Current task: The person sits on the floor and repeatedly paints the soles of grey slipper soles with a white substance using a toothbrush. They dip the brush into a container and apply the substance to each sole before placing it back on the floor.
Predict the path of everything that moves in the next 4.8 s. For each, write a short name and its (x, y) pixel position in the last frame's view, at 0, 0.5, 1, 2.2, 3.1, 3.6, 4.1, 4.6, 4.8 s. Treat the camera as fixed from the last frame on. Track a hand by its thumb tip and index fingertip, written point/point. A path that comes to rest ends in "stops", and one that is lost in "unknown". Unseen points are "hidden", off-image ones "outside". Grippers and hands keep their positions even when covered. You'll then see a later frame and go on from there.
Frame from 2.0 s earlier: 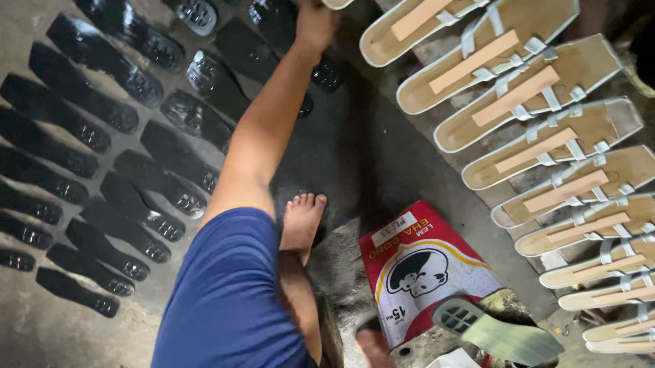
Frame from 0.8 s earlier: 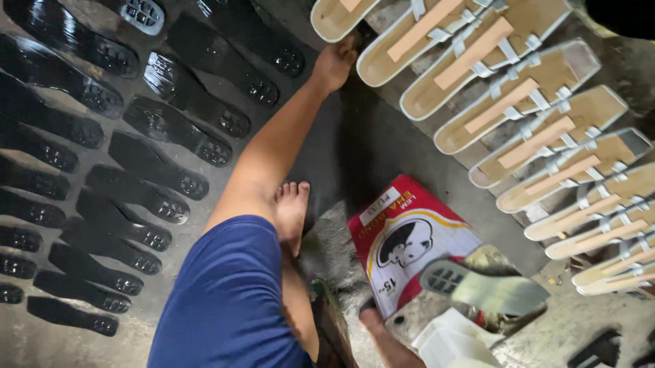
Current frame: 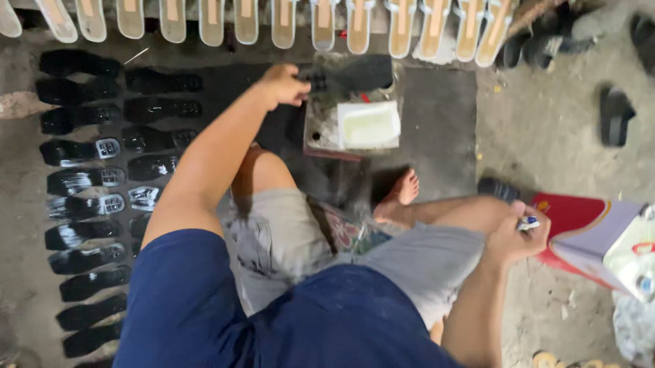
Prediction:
white and blue toothbrush: (528, 224) (456, 169) hidden (359, 231) (392, 201) (400, 216) (392, 201) (415, 169) (390, 212)
dark grey slipper sole: (348, 76) outside outside (340, 333) (368, 354) (378, 355) (341, 306) (356, 274) (349, 309)
left hand: (313, 85)/(307, 76) (331, 292)/(352, 222) outside/(138, 262) (278, 223)/(355, 223) (255, 224)/(344, 222) (251, 224)/(342, 224) (264, 222)/(326, 209) (253, 208)/(322, 195) (248, 212)/(325, 193)
right hand: (517, 202)/(522, 207) (455, 199)/(462, 187) (401, 160)/(398, 150) (377, 241)/(374, 233) (399, 224)/(398, 213) (415, 227)/(415, 218) (406, 213)/(404, 207) (421, 176)/(419, 168) (400, 222)/(395, 211)

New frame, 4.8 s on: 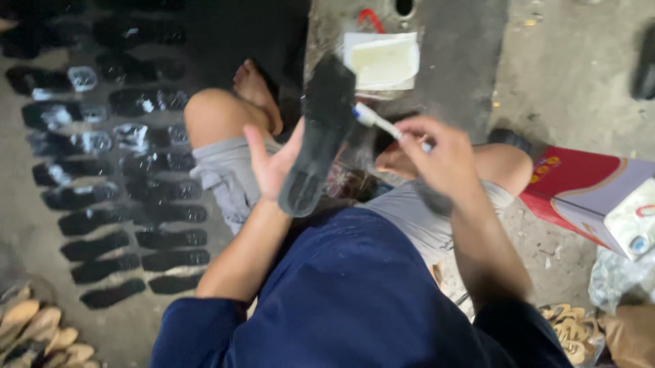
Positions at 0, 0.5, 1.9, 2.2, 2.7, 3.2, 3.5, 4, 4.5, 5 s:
white and blue toothbrush: (392, 129) (365, 153) (412, 83) (404, 66) (360, 167) (370, 153) (364, 183) (372, 172) (531, 156) (506, 153)
dark grey slipper sole: (318, 135) (343, 146) (315, 113) (316, 120) (327, 94) (347, 111) (344, 110) (330, 92) (241, 52) (145, 34)
left hand: (240, 128)/(321, 108) (258, 130)/(347, 116) (240, 128)/(311, 102) (242, 130)/(313, 105) (250, 130)/(321, 89) (262, 128)/(341, 102) (263, 118)/(345, 98) (235, 125)/(323, 86) (156, 102)/(223, 40) (146, 28)/(158, 37)
right hand: (402, 138)/(397, 127) (384, 162)/(378, 150) (424, 101)/(424, 94) (420, 76)/(419, 69) (376, 168)/(373, 156) (385, 165)/(382, 158) (387, 180)/(377, 172) (386, 175)/(385, 167) (487, 169)/(490, 167) (455, 137)/(468, 147)

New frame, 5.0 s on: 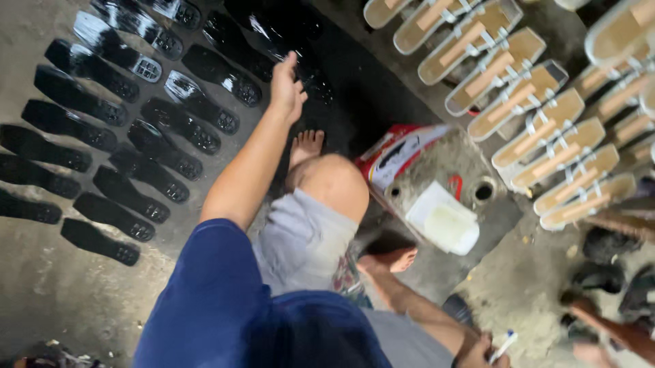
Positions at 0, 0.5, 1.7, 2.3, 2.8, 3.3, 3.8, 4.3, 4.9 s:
white and blue toothbrush: (501, 349) hidden (495, 364) outside outside (481, 367) (484, 362) (511, 366) (499, 224)
dark grey slipper sole: (287, 49) (306, 3) hidden hidden hidden hidden hidden hidden hidden
glue-crusted red and white tin can: (438, 184) (438, 184) (438, 184) (438, 184) (438, 184) (438, 184) (438, 184) (438, 184) (481, 142)
white plastic glue tray: (450, 228) (450, 228) (450, 228) (450, 228) (450, 228) (450, 228) (450, 228) (450, 228) (494, 178)
left hand: (293, 48)/(293, 57) outside (419, 279)/(424, 262) (392, 251)/(393, 227) (385, 246)/(392, 232) (453, 249)/(478, 241) (425, 193)/(473, 181) (418, 201)/(453, 175) (473, 116)/(455, 102)
right hand: (468, 303)/(472, 317) (461, 261)/(464, 274) (494, 361)/(490, 362) outside (479, 365)/outside (479, 354)/(472, 358) (480, 355)/(472, 361) (507, 365)/outside (499, 216)/(491, 212)

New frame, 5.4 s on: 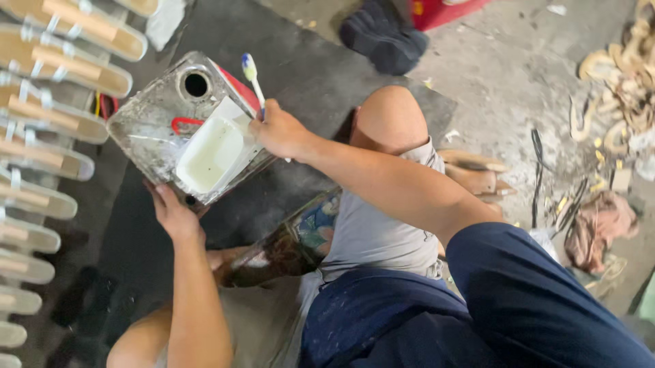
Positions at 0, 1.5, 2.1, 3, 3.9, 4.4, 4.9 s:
white and blue toothbrush: (260, 100) (402, 39) (415, 61) outside outside outside (382, 25)
dark grey slipper sole: hidden hidden hidden (423, 12) (331, 15) (282, 43) (295, 168)
small stack of grey slipper soles: hidden hidden hidden outside (295, 45) stops
glue-crusted red and white tin can: (186, 131) (331, 41) stops
white plastic glue tray: (210, 155) (354, 38) stops
low floral-patterned stool: (287, 243) (330, 196) (327, 198) (357, 162) stops
left hand: (162, 184)/(149, 176) (344, 183)/(342, 184) (340, 186)/(336, 192) (379, 137)/(369, 128) (331, 48)/(326, 26) (290, 77)/(266, 4) (263, 173)/(300, 128)
right hand: (255, 123)/(266, 119) (399, 58)/(407, 49) (412, 80)/(420, 66) (446, 26)/(468, 18) outside outside (386, 29)/(380, 17)

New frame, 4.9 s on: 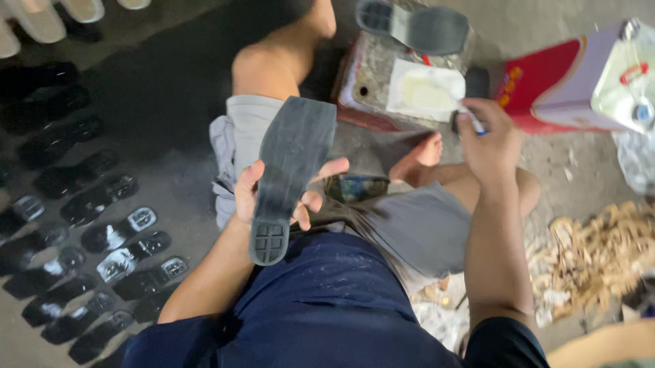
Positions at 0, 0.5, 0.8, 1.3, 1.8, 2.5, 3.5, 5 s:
white and blue toothbrush: (463, 109) (434, 113) (433, 167) (359, 215) (370, 214) (407, 182) (432, 107) (376, 210)
dark grey slipper sole: (290, 176) (311, 198) (320, 198) (346, 210) (340, 212) (322, 216) (340, 211) (370, 172)
left hand: (256, 158)/(323, 143) (296, 156)/(333, 156) (268, 154)/(341, 154) (287, 164)/(360, 159) (272, 168)/(360, 174) (253, 170)/(345, 184) (293, 178)/(346, 190) (290, 160)/(367, 149)
right hand: (463, 115)/(467, 102) (450, 128)/(444, 118) (439, 177)/(437, 166) (379, 213)/(379, 204) (387, 213)/(390, 210) (415, 203)/(416, 192) (445, 123)/(441, 116) (389, 214)/(391, 210)

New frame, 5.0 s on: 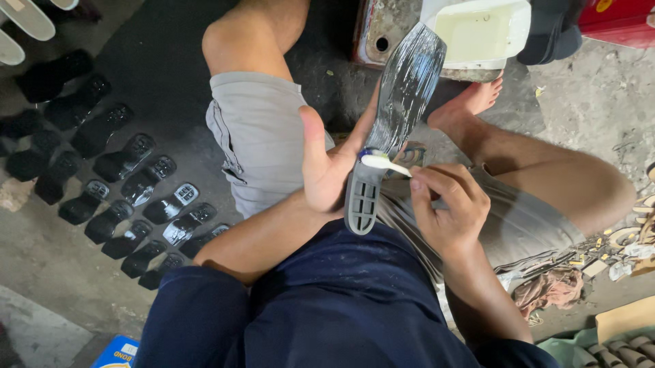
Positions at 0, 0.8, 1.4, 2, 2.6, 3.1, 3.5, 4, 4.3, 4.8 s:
white and blue toothbrush: (401, 170) (444, 134) (492, 54) (471, 123) (411, 183) (438, 179) (428, 153) (519, 147) (519, 99) (532, 114)
dark grey slipper sole: (395, 125) (400, 135) (353, 77) (373, 56) (423, 77) (426, 77) (420, 69) (275, 43) (198, 122) (162, 103)
left hand: (298, 115)/(391, 95) (289, 102)/(402, 106) (259, 92)/(342, 77) (270, 83)/(353, 58) (303, 102)/(402, 80) (299, 84)/(408, 75) (283, 81)/(398, 70) (170, 103)/(259, 41) (171, 136)/(190, 114) (153, 100)/(157, 105)
right hand: (417, 174)/(419, 170) (455, 155)/(456, 144) (508, 72)/(507, 64) (480, 128)/(481, 119) (431, 175)/(436, 174) (449, 170)/(450, 170) (442, 157)/(449, 154) (523, 157)/(527, 151) (516, 126)/(523, 121) (533, 129)/(537, 128)

